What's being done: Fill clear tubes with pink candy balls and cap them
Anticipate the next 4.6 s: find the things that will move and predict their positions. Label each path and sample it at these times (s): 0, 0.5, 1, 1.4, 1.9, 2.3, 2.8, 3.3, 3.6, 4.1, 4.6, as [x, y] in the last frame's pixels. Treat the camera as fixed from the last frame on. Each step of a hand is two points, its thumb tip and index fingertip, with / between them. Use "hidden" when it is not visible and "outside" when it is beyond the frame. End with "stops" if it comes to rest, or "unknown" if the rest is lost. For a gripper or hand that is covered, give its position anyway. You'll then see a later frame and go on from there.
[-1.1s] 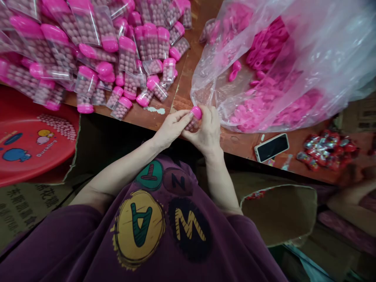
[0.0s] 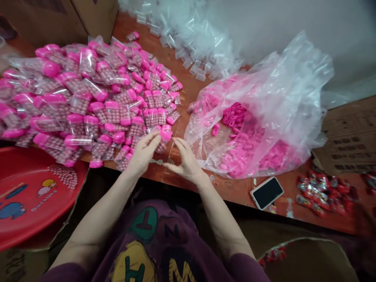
clear tube of pink candy balls: [193, 107] [192, 107] [198, 133] [189, 165] [186, 175] [183, 174] [184, 171] [183, 175] [182, 175] [181, 176] [182, 178]
pink plastic flip cap: [216, 129] [216, 129] [223, 136] [192, 161] [186, 163] [183, 164] [185, 164] [185, 165] [182, 165] [180, 168] [181, 169]
left hand: [162, 135]/[163, 134] [195, 111]/[195, 101] [203, 137]/[202, 127] [198, 168]/[194, 162] [189, 169]/[189, 170] [189, 168]/[188, 170] [187, 170]/[187, 171] [189, 171]/[187, 173] stops
right hand: [165, 162]/[171, 138] [221, 131]/[219, 133] [217, 141]/[222, 136] [198, 167]/[195, 154] [192, 168]/[190, 163] [191, 168]/[187, 166] [191, 171]/[187, 167] [191, 171]/[189, 168] [188, 170]/[185, 168] [187, 172]/[184, 170] [188, 178]/[183, 167]

